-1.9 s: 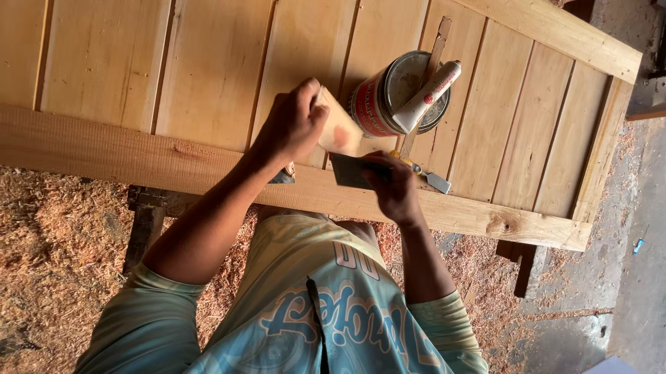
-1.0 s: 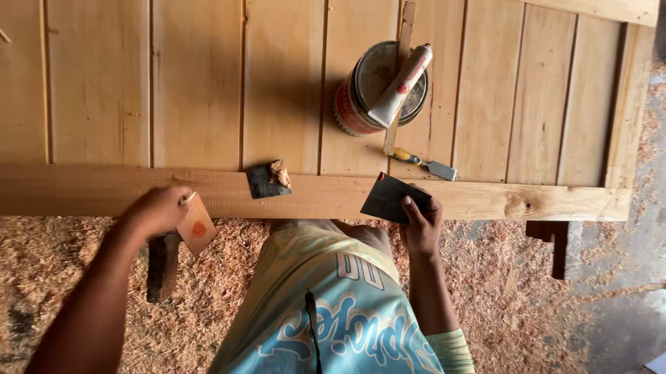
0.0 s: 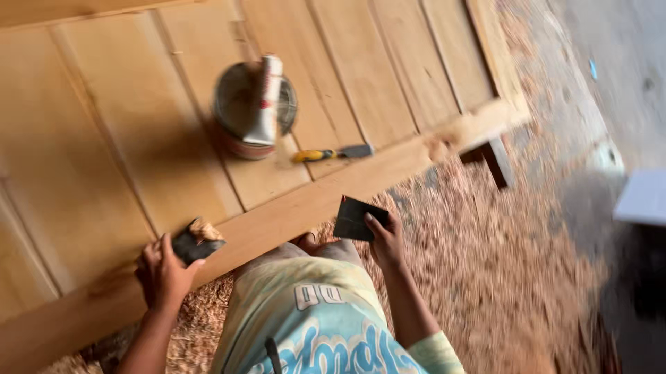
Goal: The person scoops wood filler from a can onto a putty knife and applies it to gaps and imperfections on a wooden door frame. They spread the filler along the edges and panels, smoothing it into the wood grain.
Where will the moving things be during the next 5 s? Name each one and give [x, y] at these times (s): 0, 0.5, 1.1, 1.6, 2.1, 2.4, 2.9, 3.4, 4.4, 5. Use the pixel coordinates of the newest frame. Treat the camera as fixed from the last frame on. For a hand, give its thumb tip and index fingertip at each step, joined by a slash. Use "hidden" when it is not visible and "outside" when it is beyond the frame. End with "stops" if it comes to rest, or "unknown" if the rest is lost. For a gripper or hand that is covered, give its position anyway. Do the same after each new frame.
dark metal scraper blade: [359, 219] [417, 223] [522, 247] [517, 240] [484, 245] [477, 243] [483, 219] [493, 213] [482, 223] [513, 229]
metal scraper blade with lump of filler: [197, 242] [231, 248] [485, 245] [497, 242] [470, 225] [469, 223] [472, 223] [477, 220] [478, 226] [487, 230]
left hand: [202, 264]/[169, 237] [215, 254]/[205, 236] [430, 228]/[427, 207] [449, 223]/[447, 202] [437, 214]/[437, 199] [437, 211]/[442, 191] [438, 210]/[444, 201] [441, 210]/[448, 203] [444, 212]/[449, 200] [448, 214]/[451, 198]
right hand: [368, 216]/[365, 209] [428, 216]/[424, 207] [522, 248]/[519, 239] [521, 243]/[512, 240] [494, 237]/[487, 237] [489, 231]/[481, 232] [491, 229]/[482, 230] [497, 226]/[487, 226] [494, 230]/[486, 232] [499, 236]/[490, 235]

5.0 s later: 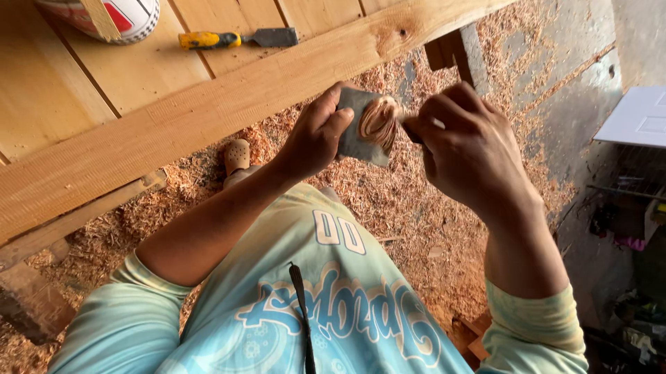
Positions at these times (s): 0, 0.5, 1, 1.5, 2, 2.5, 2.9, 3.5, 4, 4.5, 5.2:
dark metal scraper blade: [413, 128] [390, 126] [429, 135] [411, 151] [425, 159] [420, 171] [454, 142] [417, 138] [486, 124] [463, 152] [470, 149]
metal scraper blade with lump of filler: [365, 126] [359, 128] [351, 129] [368, 126] [365, 128] [368, 136] [358, 137] [363, 139] [384, 103] [419, 107] [411, 135]
left hand: [344, 111]/[354, 90] [340, 119]/[352, 104] [331, 118]/[345, 105] [342, 118]/[354, 109] [338, 113]/[346, 112] [341, 113]/[361, 101] [332, 105]/[347, 95] [361, 98]/[373, 100] [360, 70]/[362, 62] [389, 89]/[387, 92] [392, 102]/[402, 105]
right hand: [395, 139]/[383, 137] [397, 150]/[382, 148] [422, 140]/[414, 131] [411, 158]/[410, 147] [422, 175]/[411, 165] [433, 161]/[425, 149] [469, 132]/[468, 113] [416, 130]/[414, 118] [489, 125]/[495, 115] [460, 162]/[461, 150] [491, 135]/[486, 132]

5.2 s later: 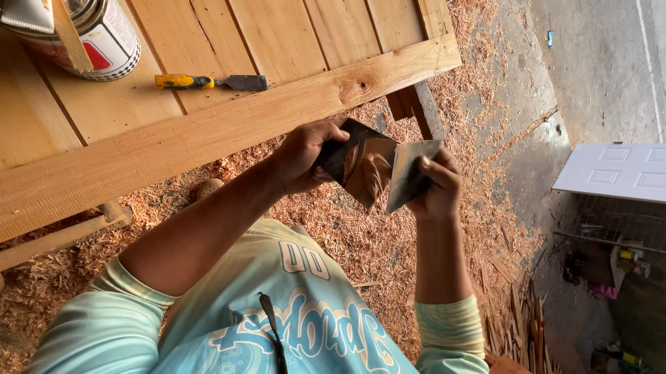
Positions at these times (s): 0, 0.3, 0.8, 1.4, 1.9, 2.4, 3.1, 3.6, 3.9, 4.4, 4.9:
dark metal scraper blade: [410, 175] [392, 191] [421, 175] [407, 176] [375, 181] [462, 191] [498, 205] [454, 189] [477, 198] [460, 190] [394, 183]
metal scraper blade with lump of filler: [358, 161] [346, 136] [356, 186] [358, 189] [342, 170] [365, 128] [443, 159] [400, 129] [399, 157] [371, 173] [351, 184]
left hand: [340, 131]/[349, 135] [323, 114]/[334, 113] [358, 140]/[357, 153] [367, 149]/[368, 158] [347, 143]/[349, 153] [346, 97]/[350, 96] [416, 149]/[436, 129] [378, 121]/[390, 107] [377, 133]/[390, 132] [366, 133]/[371, 141] [358, 154]/[352, 162]
right hand: [427, 162]/[423, 160] [401, 179]/[399, 174] [432, 166]/[436, 154] [414, 164]/[420, 164] [380, 170]/[386, 170] [476, 196]/[482, 188] [495, 224]/[506, 209] [459, 198]/[457, 191] [499, 202]/[497, 191] [473, 181]/[472, 176] [393, 172]/[386, 158]

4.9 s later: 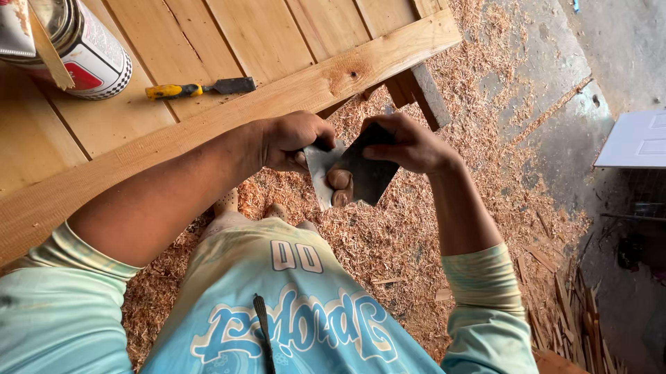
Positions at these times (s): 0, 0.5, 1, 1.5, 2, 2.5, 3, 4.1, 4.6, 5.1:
dark metal scraper blade: [368, 166] [450, 171] [451, 195] [452, 182] [380, 138] [351, 77] [355, 71] [367, 87] [342, 89] [338, 90]
metal scraper blade with lump of filler: [329, 173] [351, 136] [411, 145] [349, 138] [315, 117] [315, 61] [290, 68] [307, 89] [300, 93] [289, 94]
left hand: [333, 142]/[326, 150] [325, 114]/[331, 117] [384, 136]/[390, 131] [331, 129]/[337, 125] [297, 112]/[301, 101] [299, 56]/[303, 53] [277, 69]/[276, 64] [296, 95]/[293, 85] [289, 101]/[286, 91] [278, 101]/[277, 93]
right hand: [364, 156]/[358, 142] [464, 173]/[464, 161] [446, 193]/[451, 179] [457, 189]/[455, 182] [384, 143]/[376, 134] [360, 77]/[344, 75] [364, 73]/[355, 75] [375, 81]/[365, 84] [346, 91]/[339, 93] [343, 96]/[338, 96]

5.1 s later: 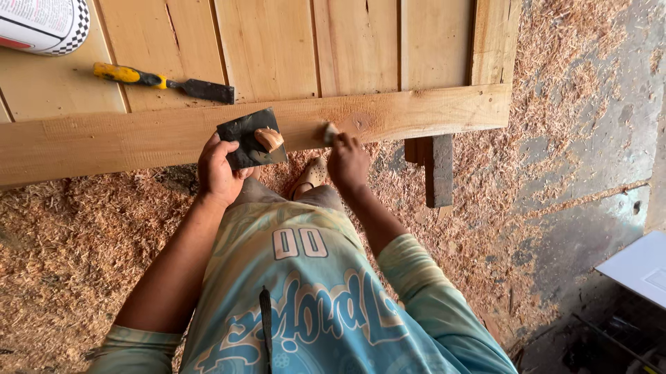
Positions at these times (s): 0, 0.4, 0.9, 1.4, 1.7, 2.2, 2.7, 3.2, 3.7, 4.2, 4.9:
dark metal scraper blade: [331, 134] [371, 113] [377, 101] [329, 146] [328, 163] [339, 136] [324, 134] [388, 138] [382, 102] [386, 126] [421, 102]
metal scraper blade with lump of filler: [252, 139] [254, 139] [269, 145] [286, 138] [298, 132] [259, 139] [259, 141] [274, 145] [273, 144] [267, 147] [271, 143]
left hand: [232, 145]/[238, 133] [236, 143]/[239, 133] [251, 149]/[255, 134] [272, 133]/[275, 127] [282, 127]/[285, 124] [243, 140]/[244, 134] [242, 146]/[242, 139] [256, 145]/[256, 137] [257, 145]/[259, 137] [252, 149]/[254, 140] [255, 145]/[257, 134]
right hand: [333, 143]/[329, 138] [371, 116]/[363, 112] [381, 112]/[377, 104] [339, 146]/[324, 140] [336, 160]/[321, 155] [346, 133]/[335, 126] [341, 133]/[328, 133] [393, 136]/[385, 136] [383, 102]/[375, 99] [385, 125]/[379, 125] [425, 99]/[414, 96]

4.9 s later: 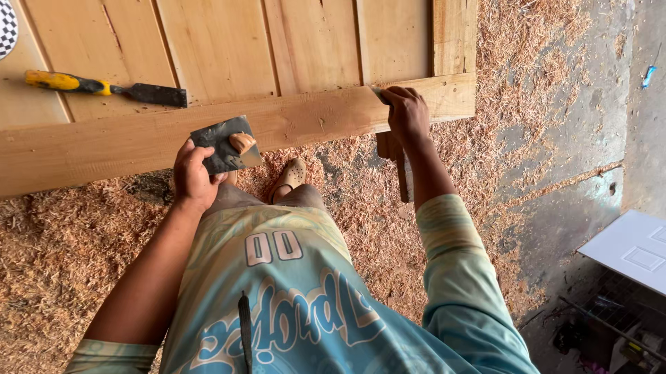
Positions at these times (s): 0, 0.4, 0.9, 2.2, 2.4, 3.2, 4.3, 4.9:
dark metal scraper blade: [382, 96] [381, 97] [382, 111] [419, 76] [447, 97] [470, 86] [440, 93] [460, 87]
metal scraper blade with lump of filler: [226, 145] [240, 152] [255, 151] [274, 123] [295, 112] [389, 143] [385, 133] [429, 143]
left hand: [208, 148]/[210, 137] [223, 155]/[225, 147] [237, 157]/[238, 149] [258, 122]/[259, 115] [280, 112]/[281, 107] [377, 143]/[376, 132] [372, 136]/[370, 133] [420, 152]/[418, 149]
right hand: [385, 92]/[375, 90] [387, 96]/[378, 90] [396, 108]/[384, 105] [423, 74]/[416, 76] [452, 95]/[448, 93] [465, 96]/[453, 89] [454, 89]/[440, 87] [471, 93]/[453, 89]

